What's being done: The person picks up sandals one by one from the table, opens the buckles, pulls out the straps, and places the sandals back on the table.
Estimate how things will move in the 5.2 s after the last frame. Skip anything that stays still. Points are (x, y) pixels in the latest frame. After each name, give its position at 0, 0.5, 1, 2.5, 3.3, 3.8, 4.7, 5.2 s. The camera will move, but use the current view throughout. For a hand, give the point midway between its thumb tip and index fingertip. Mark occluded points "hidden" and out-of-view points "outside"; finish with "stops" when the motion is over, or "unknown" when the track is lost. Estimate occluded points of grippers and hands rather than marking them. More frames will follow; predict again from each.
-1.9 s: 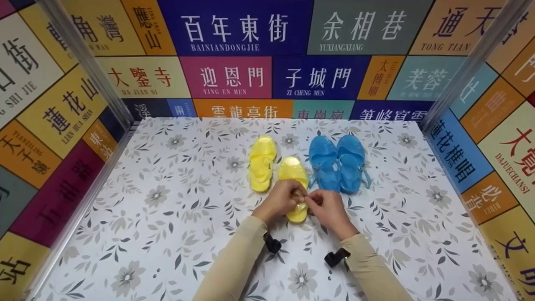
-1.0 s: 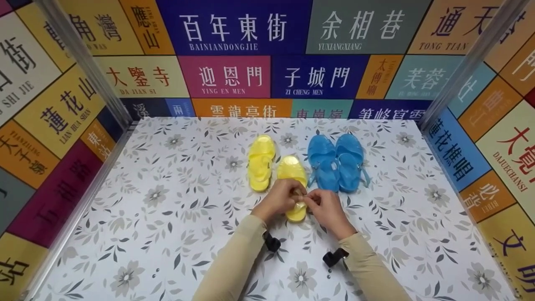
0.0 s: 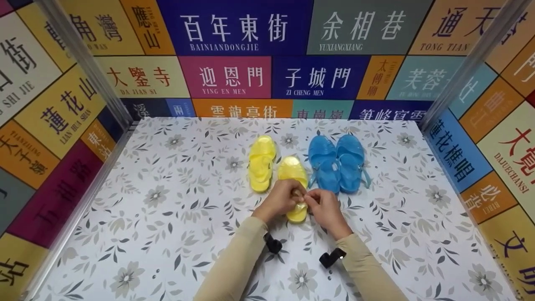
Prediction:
right hand: (310, 193) (310, 193) (315, 185) (315, 180) (306, 187) stops

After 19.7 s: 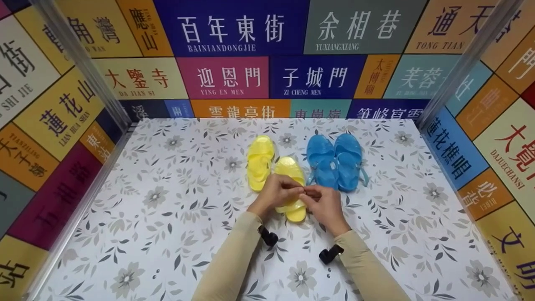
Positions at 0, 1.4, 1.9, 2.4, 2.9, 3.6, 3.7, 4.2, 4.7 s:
yellow jelly sandal: (291, 187) (292, 187) (291, 187) (292, 187) (291, 188) (292, 188) (291, 189) (291, 186) (292, 171)
left hand: (308, 185) (304, 186) (307, 182) (302, 178) (297, 192) (292, 205) (293, 205) (292, 200) (293, 184)
right hand: (306, 188) (307, 188) (307, 187) (308, 190) (306, 200) (306, 207) (306, 208) (305, 204) (306, 187)

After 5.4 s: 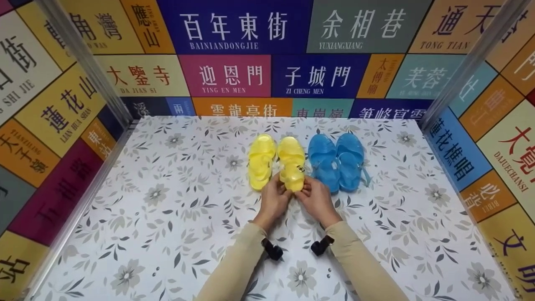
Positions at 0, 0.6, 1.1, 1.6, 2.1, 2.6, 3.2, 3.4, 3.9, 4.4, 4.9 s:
left hand: (293, 176) (291, 174) (290, 175) (287, 185) (296, 196) (314, 199) (325, 187) (326, 184) (325, 180) (323, 178) (324, 182)
right hand: (303, 180) (299, 178) (301, 177) (307, 186) (318, 197) (337, 199) (343, 191) (342, 189) (340, 187) stops

